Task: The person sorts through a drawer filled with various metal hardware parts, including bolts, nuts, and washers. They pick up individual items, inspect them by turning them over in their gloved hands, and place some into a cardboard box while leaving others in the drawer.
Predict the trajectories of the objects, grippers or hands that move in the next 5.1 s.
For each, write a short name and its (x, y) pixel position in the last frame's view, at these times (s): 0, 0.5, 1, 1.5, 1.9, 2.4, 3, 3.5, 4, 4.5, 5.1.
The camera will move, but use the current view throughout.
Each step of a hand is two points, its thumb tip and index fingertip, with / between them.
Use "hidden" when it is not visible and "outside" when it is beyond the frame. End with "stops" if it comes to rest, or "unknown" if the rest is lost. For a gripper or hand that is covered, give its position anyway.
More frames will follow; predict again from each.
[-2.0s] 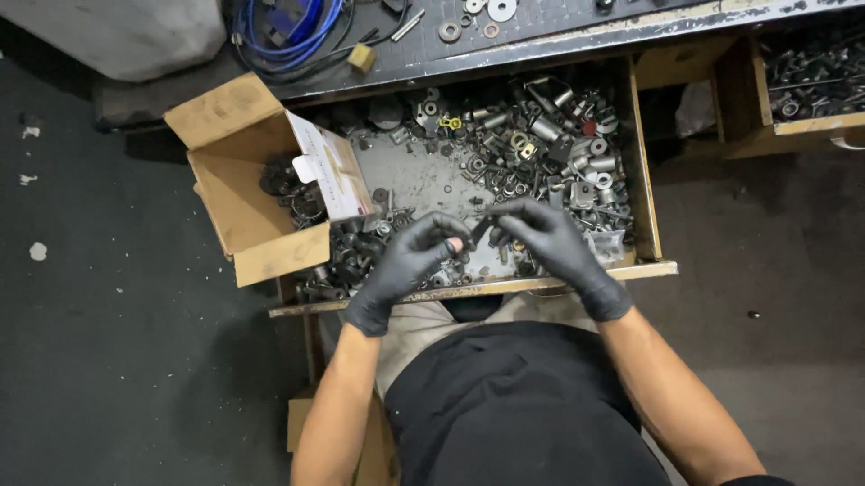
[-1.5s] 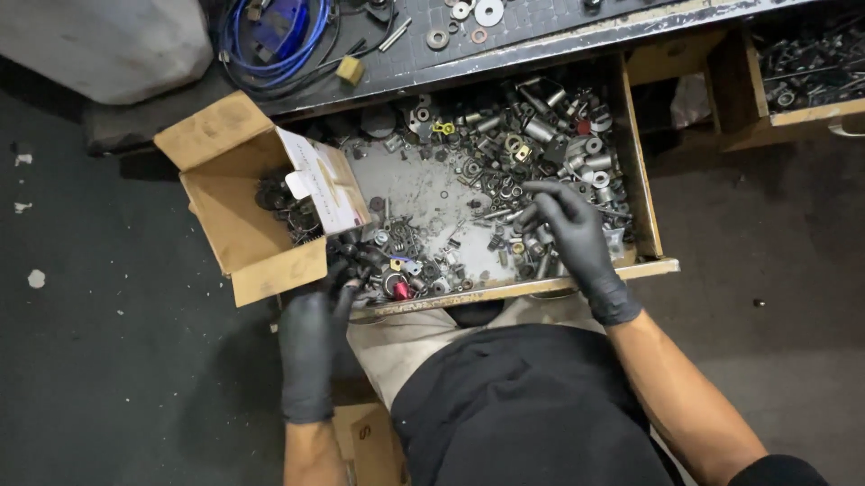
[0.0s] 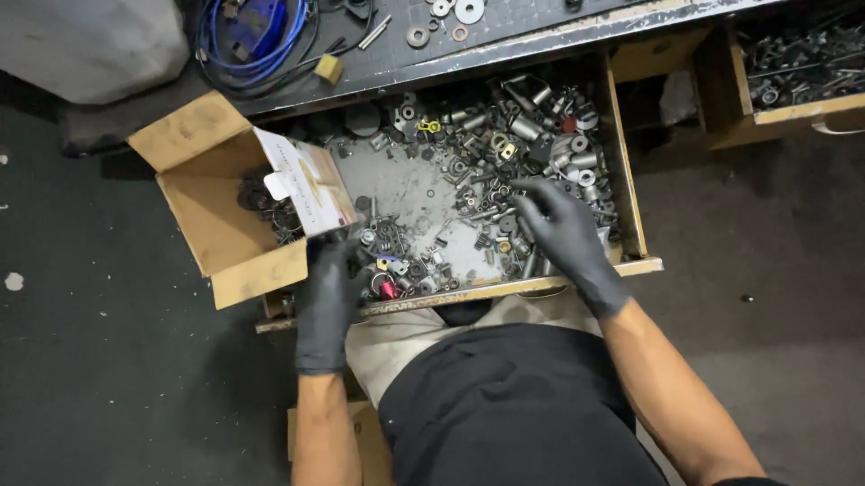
large thin silver ring: hidden hidden hidden hidden hidden hidden (600, 144) (536, 190) (476, 233) (420, 273) (420, 273)
left hand: (375, 272)/(365, 247) (416, 264)/(412, 239) (446, 270)/(444, 244) (461, 260)/(456, 234) (530, 150)/(538, 110) (503, 183)/(517, 147) (494, 225)/(496, 205) (451, 164)/(459, 143) (493, 202)/(499, 199) (454, 239)/(446, 227) (449, 264)/(455, 241)
right hand: (514, 201)/(507, 182) (512, 175)/(513, 183) (590, 81)/(593, 79) (595, 55)/(603, 60) (542, 199)/(538, 193) (554, 190)/(563, 156) (627, 162)/(633, 153) (442, 297)/(429, 285) (546, 225)/(542, 211) stops

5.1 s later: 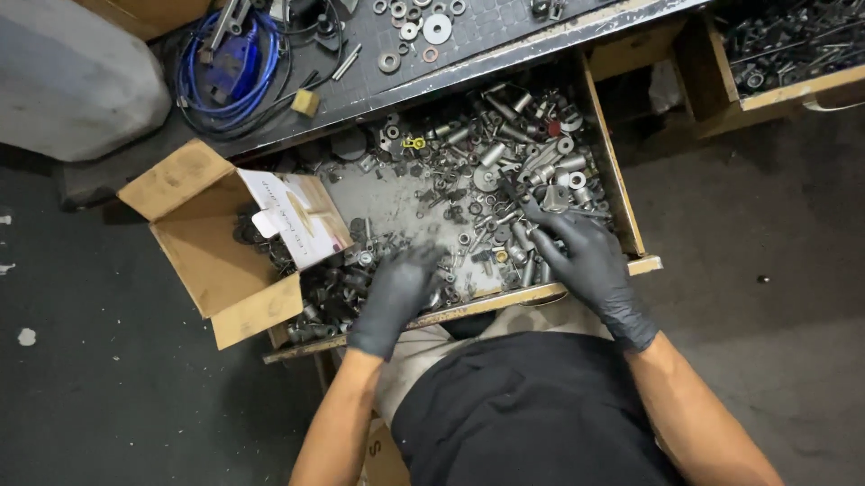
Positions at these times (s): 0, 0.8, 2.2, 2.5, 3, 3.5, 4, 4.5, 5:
small dark metal clip: hidden hidden (476, 253) (457, 263) (425, 270) (233, 268) hidden hidden hidden
left hand: (443, 279)/(446, 255) (440, 225)/(433, 216) (473, 260)/(466, 232) (458, 267)/(450, 237) (420, 276)/(399, 245) (381, 305)/(371, 292) (396, 304)/(397, 279) (442, 248)/(442, 236) (427, 253)/(422, 241)
right hand: (536, 233)/(529, 218) (532, 238)/(525, 220) (483, 258)/(481, 239) (470, 265)/(468, 250) (434, 274)/(431, 259) (239, 273)/(227, 259) (449, 206)/(437, 197) (518, 185)/(509, 177) (491, 209)/(478, 202)

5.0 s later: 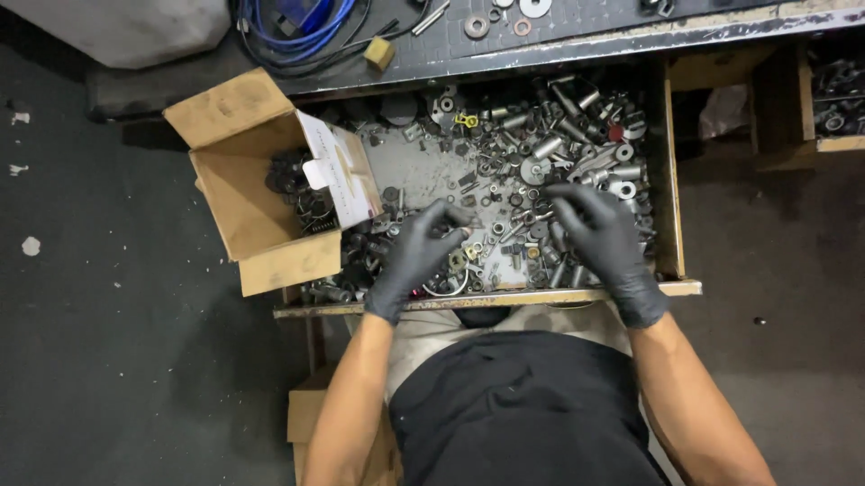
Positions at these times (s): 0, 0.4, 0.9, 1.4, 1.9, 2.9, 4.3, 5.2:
small wire spring: hidden (485, 199) (490, 234) hidden hidden hidden hidden hidden
round flanged nut: hidden hidden hidden hidden hidden (430, 275) (504, 252) (488, 256)
long steel bolt: hidden hidden hidden hidden hidden hidden outside (518, 270)
left hand: (476, 236)/(473, 223) (447, 231)/(445, 219) (449, 237)/(450, 225) (440, 240)/(442, 225) (416, 257)/(417, 243) (431, 271)/(431, 257) (507, 265)/(499, 230) (505, 275)/(479, 235)
right hand: (552, 203)/(542, 193) (498, 209)/(499, 208) (492, 237)/(495, 224) (320, 221)/(284, 198) (561, 189)/(548, 174) (547, 196)/(534, 181) outside (519, 271)/(521, 263)

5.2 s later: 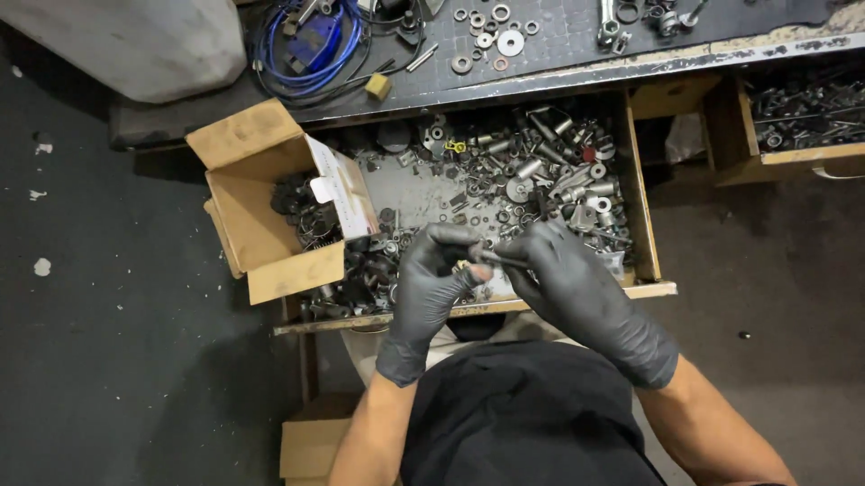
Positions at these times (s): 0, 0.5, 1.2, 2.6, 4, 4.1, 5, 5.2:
round flanged nut: (478, 252) (471, 248) (453, 253) (291, 220) (281, 205) stops
long steel bolt: (506, 259) (504, 252) hidden (718, 7) stops
left hand: (494, 268)/(470, 235) (490, 259)/(466, 230) (464, 262)/(451, 242) (305, 230)/(263, 179) (289, 204)/(259, 193) (293, 206)/(261, 194) (310, 215)/(221, 172) (303, 215)/(226, 172)
right hand: (507, 265)/(508, 256) (506, 258)/(501, 247) outside (493, 197)/(484, 188) (507, 188)/(496, 174) stops

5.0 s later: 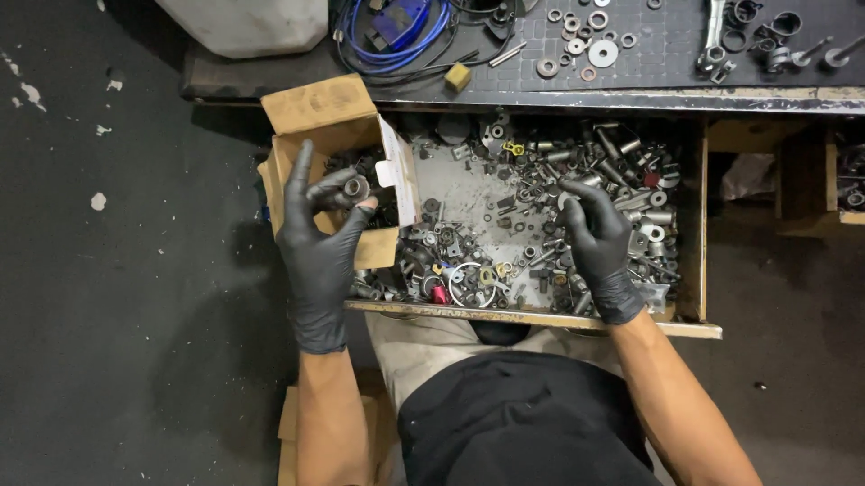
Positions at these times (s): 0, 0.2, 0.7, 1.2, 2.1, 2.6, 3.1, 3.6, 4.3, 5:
long steel bolt: (842, 53) (842, 53) (842, 53) (842, 53) (842, 53) (842, 53) hidden hidden hidden (596, 273)
silver hex nut: hidden hidden hidden hidden hidden (524, 207) (544, 247) (576, 282) (587, 261) (588, 281)
left hand: (378, 201)/(303, 144) (371, 199)/(308, 145) (352, 182)/(342, 170) (447, 264)/(454, 251) (529, 200)/(531, 188) (533, 215)/(535, 202) (561, 257)/(537, 225) (597, 311)/(575, 267) (597, 273)/(581, 239) (605, 294)/(594, 261)
right hand: (574, 198)/(566, 181) (572, 199)/(565, 182) (573, 199)/(565, 182) (580, 199)/(571, 182) (602, 192)/(596, 173) (605, 191)/(601, 170) (594, 195)/(588, 176) (591, 194)/(587, 175) outside (585, 280)/(601, 261)

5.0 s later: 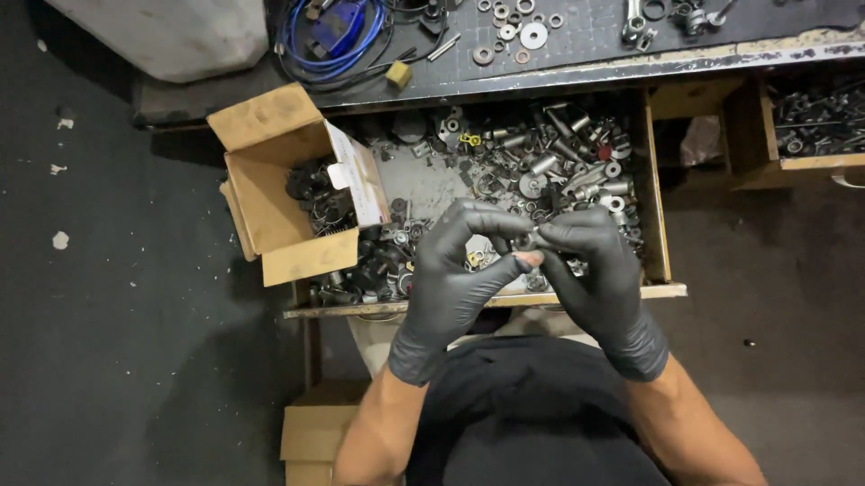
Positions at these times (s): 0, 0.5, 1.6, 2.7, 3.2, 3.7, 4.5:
long steel bolt: (543, 240) (538, 241) (532, 255) (538, 257) (544, 257) (533, 255) (544, 265)
silver hex nut: (524, 244) (524, 238) (520, 252) (526, 252) (532, 256) (526, 250) (546, 258)
left hand: (542, 254)/(526, 224) (536, 251)/(525, 215) (533, 272)/(516, 240) (531, 258)/(526, 251) (544, 281)/(542, 236) (535, 257)/(535, 234) (550, 281)/(558, 237)
right hand: (534, 249)/(545, 228) (536, 243)/(533, 226) (536, 261)/(531, 242) (549, 262)/(540, 243) (542, 263)/(543, 247) (531, 260)/(534, 246) (558, 254)/(543, 277)

